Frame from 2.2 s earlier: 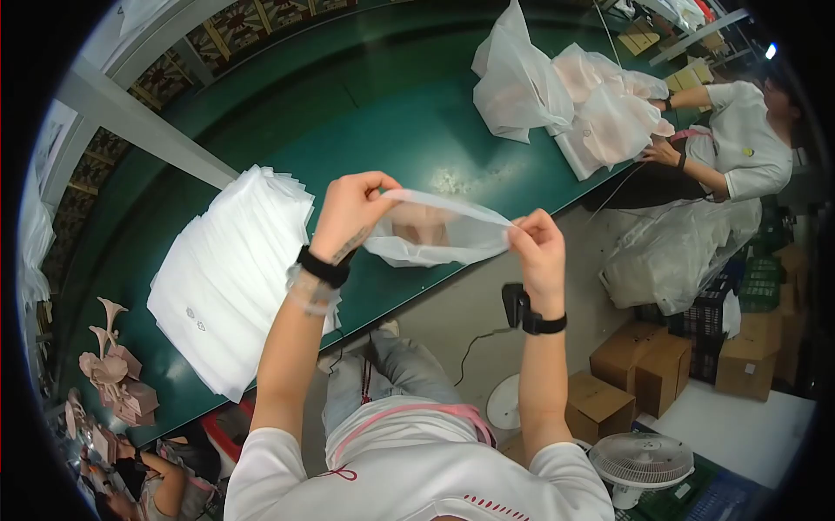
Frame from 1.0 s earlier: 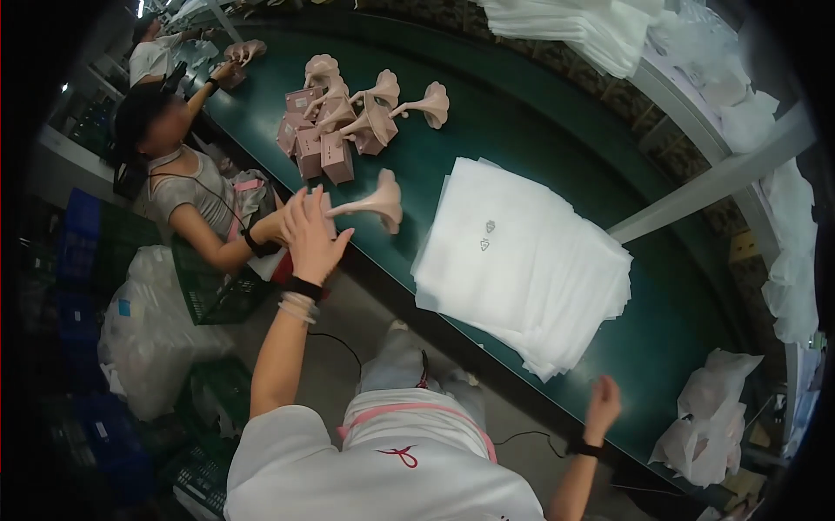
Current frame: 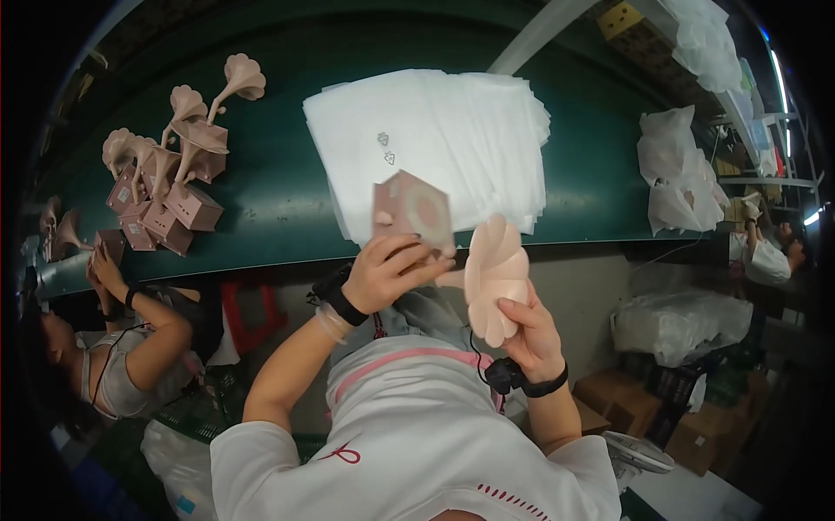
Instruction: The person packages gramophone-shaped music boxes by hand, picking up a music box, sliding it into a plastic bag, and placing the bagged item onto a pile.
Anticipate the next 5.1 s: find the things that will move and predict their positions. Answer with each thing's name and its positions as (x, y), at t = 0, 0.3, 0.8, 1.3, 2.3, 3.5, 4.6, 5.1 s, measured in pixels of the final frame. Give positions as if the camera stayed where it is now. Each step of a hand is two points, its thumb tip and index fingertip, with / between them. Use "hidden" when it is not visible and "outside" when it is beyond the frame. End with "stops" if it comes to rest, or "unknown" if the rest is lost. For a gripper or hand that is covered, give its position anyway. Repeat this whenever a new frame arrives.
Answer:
pink gramophone music box: (447, 247) (563, 287) (586, 292) (573, 287) (526, 286) (533, 238) (459, 229) (413, 194)
translucent white plastic bag: (378, 156) (378, 156) (378, 156) (376, 166) (402, 187) (442, 180) (400, 200) (391, 209)
left hand: (417, 270)/(428, 253) (419, 240)/(415, 222) (407, 230)/(407, 219) (401, 228)/(400, 221) (401, 186)/(396, 179) (439, 264)/(429, 236) (412, 268)/(408, 260) (385, 223)/(368, 204)
right hand: (510, 292)/(496, 265) (541, 336)/(548, 318) (552, 333)/(553, 319) (532, 327)/(531, 313) (512, 301)/(507, 287) (538, 252)/(527, 234) (464, 234)/(463, 216) (440, 172)/(426, 148)

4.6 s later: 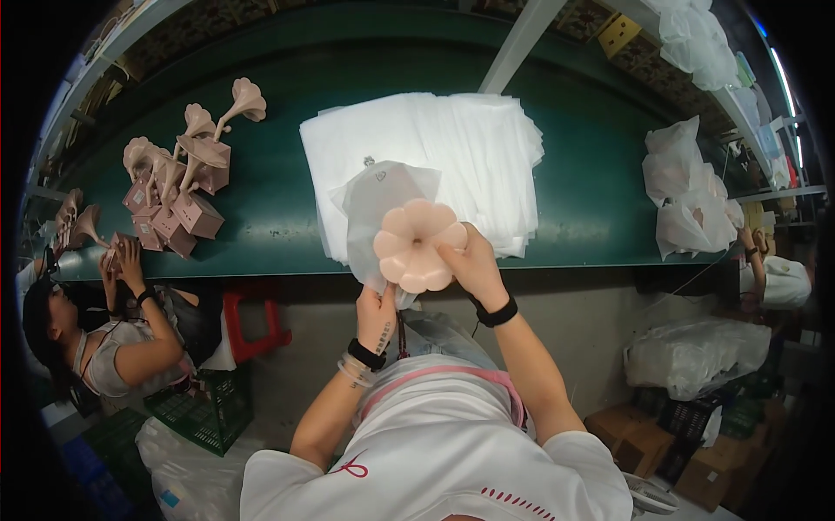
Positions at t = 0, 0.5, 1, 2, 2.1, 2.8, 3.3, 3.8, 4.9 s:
pink gramophone music box: (407, 231) (407, 217) (396, 203) (481, 174) (531, 220) (690, 211) hidden hidden hidden
translucent white plastic bag: (385, 215) (374, 222) (368, 210) (461, 187) (514, 216) (689, 209) hidden hidden hidden
pink gramophone music box: (107, 245) (107, 245) (107, 245) (107, 245) (107, 245) (107, 245) (264, 180) (133, 136) (501, 270)
left hand: (392, 282)/(390, 275) (369, 237)/(354, 218) (352, 223)/(347, 204) (447, 108)/(440, 127) (536, 157)/(528, 170) (386, 267)/(360, 249) (282, 236)/(247, 185) (375, 216)/(355, 181) (399, 224)/(392, 218)
right hand: (444, 249)/(444, 232) (424, 188)/(412, 165) (428, 237)/(435, 219) (522, 207)/(536, 181) (539, 225)/(561, 199) (679, 202)/(688, 196) (421, 233)/(402, 233) (449, 253)/(454, 222) (522, 336)/(519, 317)

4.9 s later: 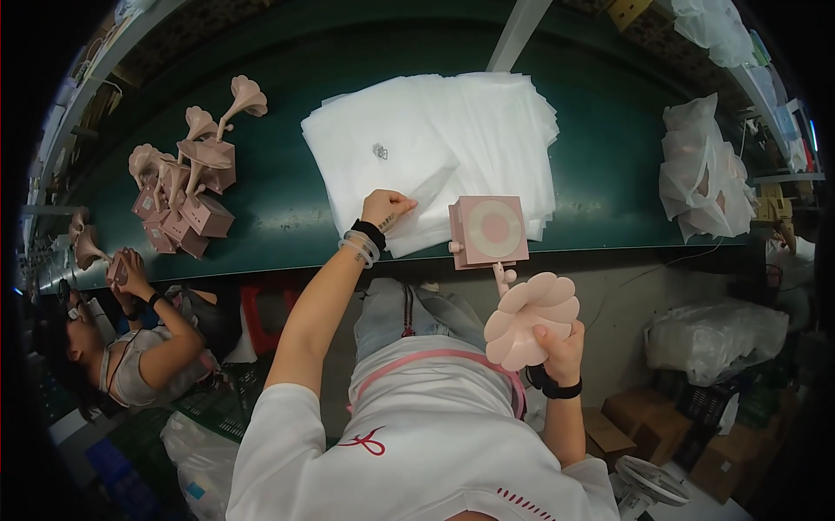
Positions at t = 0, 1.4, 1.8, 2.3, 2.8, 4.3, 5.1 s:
pink gramophone music box: (509, 274) (420, 245) (462, 214) (425, 232) (435, 213) (392, 161) (388, 155)
translucent white plastic bag: (391, 176) (373, 183) (414, 168) (411, 200) (419, 175) (399, 169) (398, 153)
left hand: (410, 211)/(402, 205) (430, 217)/(432, 210) (406, 222)/(400, 209) (385, 250)/(386, 247) (405, 245)/(402, 230) (363, 124)/(362, 127) (355, 142)/(352, 133)
right hand: (538, 327)/(535, 306) (463, 285)/(460, 263) (513, 247)/(504, 226) (460, 255)/(460, 240) (466, 247)/(469, 229) (457, 144)/(458, 136) (453, 134)/(456, 121)

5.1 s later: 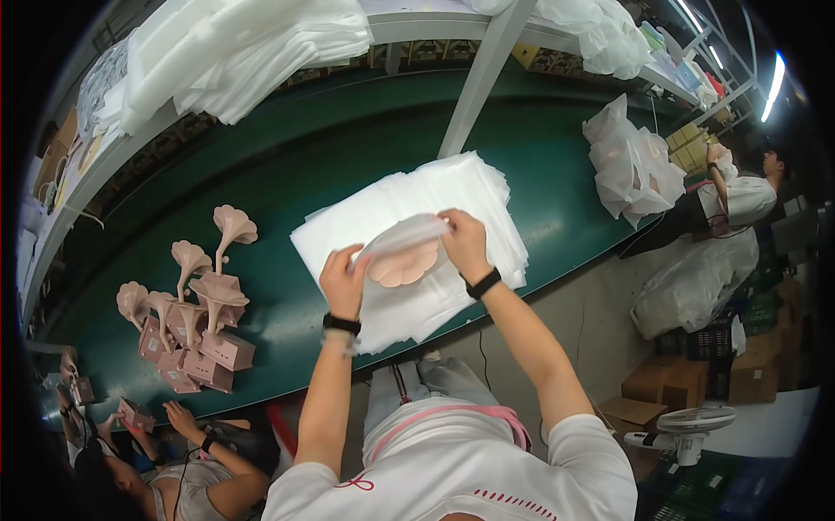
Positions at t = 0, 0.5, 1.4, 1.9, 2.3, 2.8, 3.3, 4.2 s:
pink gramophone music box: (403, 260) (466, 244) (635, 165) hidden hidden hidden hidden hidden
translucent white plastic bag: (402, 254) (465, 234) (632, 163) hidden hidden hidden hidden hidden
pink gramophone music box: (202, 358) (202, 358) (202, 358) (201, 344) (177, 386) (485, 324) (573, 328) (529, 344)
left hand: (365, 255)/(359, 247) (399, 201)/(408, 209) (336, 318)/(317, 318) (204, 342)/(200, 342) (212, 392)/(203, 388) (462, 334)/(448, 310) (417, 311)/(414, 305) (416, 320)/(416, 298)
right hand: (442, 227)/(440, 215) (523, 225)/(509, 211) (609, 174)/(612, 167) (390, 313)/(380, 310) (357, 363)/(349, 358) (523, 336)/(494, 326) (577, 356)/(572, 343) (548, 364)/(541, 351)

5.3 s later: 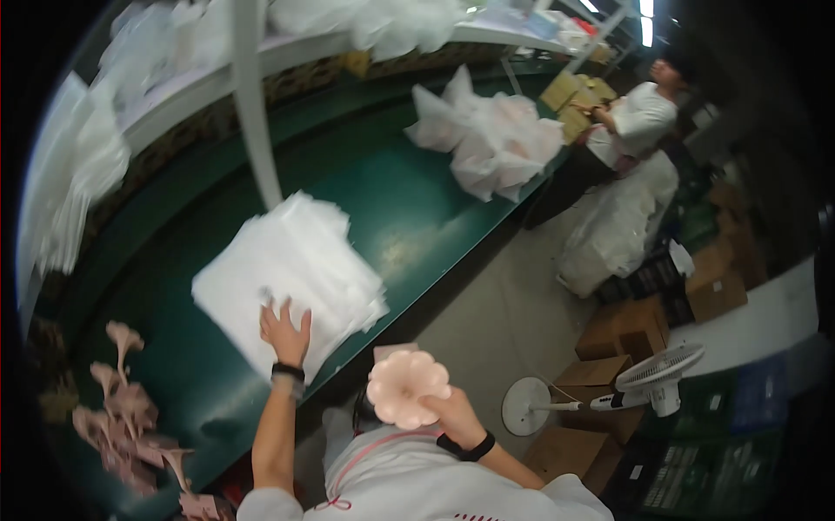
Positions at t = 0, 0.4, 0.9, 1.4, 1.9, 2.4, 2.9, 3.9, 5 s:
pink gramophone music box: (406, 380) (440, 389) (479, 396) (482, 401) (479, 400) (447, 387) (427, 373) (358, 383) (346, 357)
translucent white plastic bag: (267, 306) (267, 306) (267, 306) (267, 306) (267, 306) (267, 306) (267, 306) (287, 315) (294, 337)
left hand: (309, 313)/(293, 297) (551, 418)/(561, 404) (537, 401)/(537, 383) (466, 414)/(469, 428) (494, 409)/(484, 414) (628, 491)/(642, 485) (316, 353)/(309, 344) (296, 329)/(294, 329) (320, 305)/(322, 300)

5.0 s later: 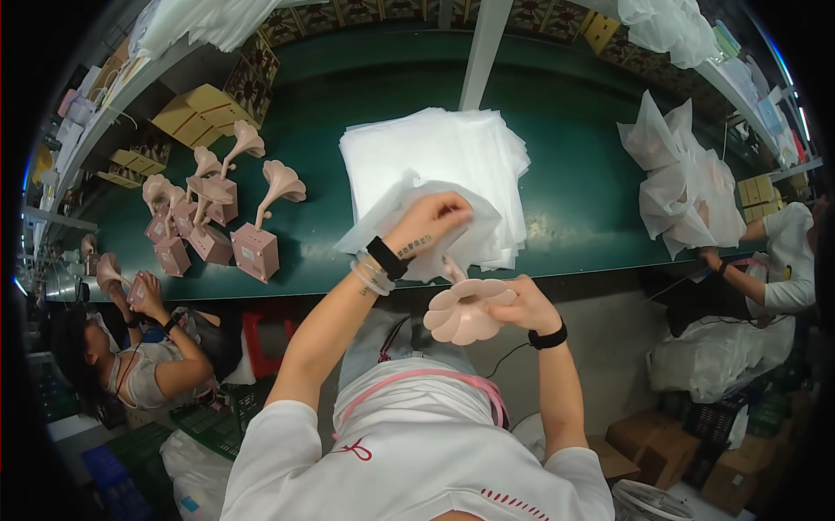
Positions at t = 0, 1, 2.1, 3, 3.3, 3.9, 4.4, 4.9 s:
pink gramophone music box: (454, 276) (431, 230) (398, 206) (531, 162) (633, 159) hidden hidden hidden
translucent white plastic bag: (420, 224) (400, 200) (365, 205) (598, 126) (652, 148) hidden hidden hidden
pink gramophone music box: (123, 289) (123, 289) (123, 289) (123, 289) (123, 289) (123, 289) (185, 211) (371, 194)
left hand: (460, 215)/(464, 211) (406, 251)/(408, 257) (366, 178)/(363, 186) (500, 106)/(516, 105) (632, 114)/(639, 112) (325, 290)/(274, 283) (324, 295)/(271, 266) (405, 276)/(398, 239)
right hand: (490, 313)/(480, 300) (457, 260)/(456, 244) (432, 175)/(434, 180) (596, 188)/(589, 185) (667, 181)/(659, 181) (436, 211)/(430, 213) (365, 192)/(347, 210) (503, 303)/(505, 277)

